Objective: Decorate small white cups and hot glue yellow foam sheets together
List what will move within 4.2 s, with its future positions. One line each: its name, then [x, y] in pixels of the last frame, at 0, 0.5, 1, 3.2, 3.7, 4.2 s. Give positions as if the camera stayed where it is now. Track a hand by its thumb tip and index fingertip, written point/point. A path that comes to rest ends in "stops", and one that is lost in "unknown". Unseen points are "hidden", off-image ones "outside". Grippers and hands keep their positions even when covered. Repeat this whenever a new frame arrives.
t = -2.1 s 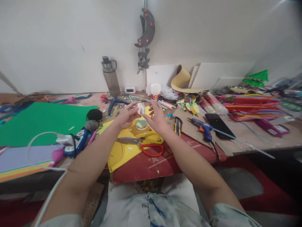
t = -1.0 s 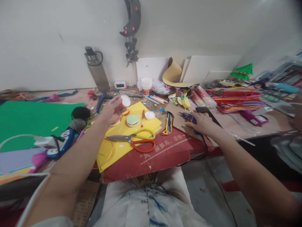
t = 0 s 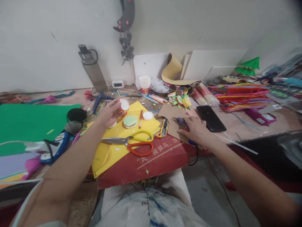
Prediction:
left hand: [122, 102]/[123, 99] [121, 102]/[121, 98] [120, 100]/[119, 97] [125, 101]/[122, 99] [128, 101]/[124, 100] [132, 103]/[126, 101]
right hand: [179, 129]/[183, 121] [208, 119]/[227, 98] [197, 116]/[191, 117] unknown

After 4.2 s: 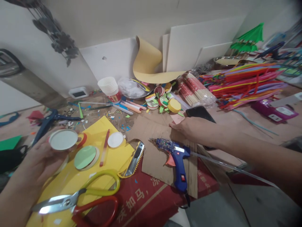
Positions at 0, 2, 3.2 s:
right hand: [183, 130]/[173, 129] [182, 126]/[171, 123] [180, 124]/[164, 121]

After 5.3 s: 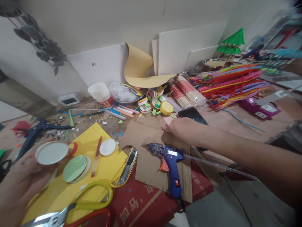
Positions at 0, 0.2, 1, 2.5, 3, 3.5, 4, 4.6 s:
small white cup with red rim: hidden [52, 154] [30, 166] [52, 164] [52, 152] [55, 154] [51, 157] [36, 151]
right hand: [170, 129]/[167, 132] [169, 129]/[167, 132] [61, 184]/[50, 171] [50, 172]/[60, 145] [59, 161]/[67, 141] [63, 159]/[64, 149] [64, 163]/[57, 156] [68, 159]/[68, 149]

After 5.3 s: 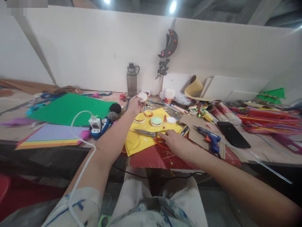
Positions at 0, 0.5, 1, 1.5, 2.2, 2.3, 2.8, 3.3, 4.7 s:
small white cup with red rim: [143, 97] [145, 96] [156, 105] [158, 106] [157, 105] [158, 106] [164, 103] stops
scissors with red and yellow handles: [166, 129] [174, 124] [170, 105] [167, 105] [168, 106] [167, 107] [173, 108] stops
left hand: [143, 99]/[141, 95] [145, 98]/[144, 93] [157, 107]/[157, 99] [161, 112]/[162, 101] [162, 112]/[162, 99] [163, 112]/[163, 101] [163, 109]/[163, 96] [161, 106]/[161, 97] [161, 107]/[159, 99]

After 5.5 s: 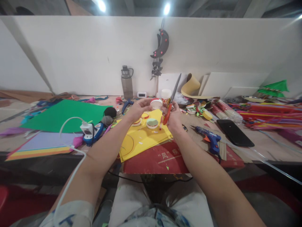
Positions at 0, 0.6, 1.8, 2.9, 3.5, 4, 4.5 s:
small white cup with red rim: [156, 104] [159, 103] [156, 105] [147, 99] [139, 94] [129, 91] [138, 94]
scissors with red and yellow handles: [170, 106] [171, 105] [167, 105] [164, 103] [159, 111] [149, 129] [146, 133]
left hand: [154, 108]/[154, 100] [156, 110]/[158, 100] [154, 103]/[155, 102] [145, 98]/[146, 96] [136, 92]/[136, 90] [125, 86]/[126, 85] [136, 89]/[136, 89]
right hand: [159, 107]/[169, 102] [161, 106]/[168, 107] [157, 107]/[167, 101] [157, 107]/[162, 100] [160, 107]/[156, 117] [150, 135]/[151, 128] [155, 128]/[152, 128]

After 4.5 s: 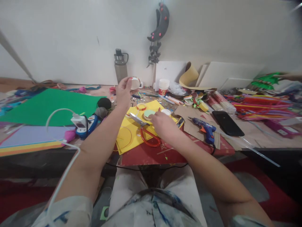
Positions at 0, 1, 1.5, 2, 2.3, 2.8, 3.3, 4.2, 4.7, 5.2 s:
small white cup with red rim: [134, 83] [143, 87] [148, 90] [148, 91] [149, 91] [150, 91] [150, 92] [151, 93] stops
red pen: [162, 106] [171, 92] [171, 100] [169, 100] [169, 100] [169, 100] [170, 100] [170, 100] [171, 101] [170, 102]
left hand: [132, 78]/[132, 78] [140, 84]/[141, 82] [145, 88]/[146, 84] [147, 89]/[148, 86] [147, 89]/[148, 86] [148, 90]/[149, 87] [149, 91]/[150, 88] [149, 92]/[151, 89] [150, 93]/[152, 90] [151, 94]/[153, 90]
right hand: [153, 120]/[149, 120] [165, 89]/[166, 90] [164, 96]/[162, 94] [162, 97]/[159, 96] [163, 97]/[159, 95] [163, 96]/[160, 95] [164, 97]/[161, 96] [165, 96]/[161, 96] [164, 97]/[161, 96] [162, 98]/[160, 97]

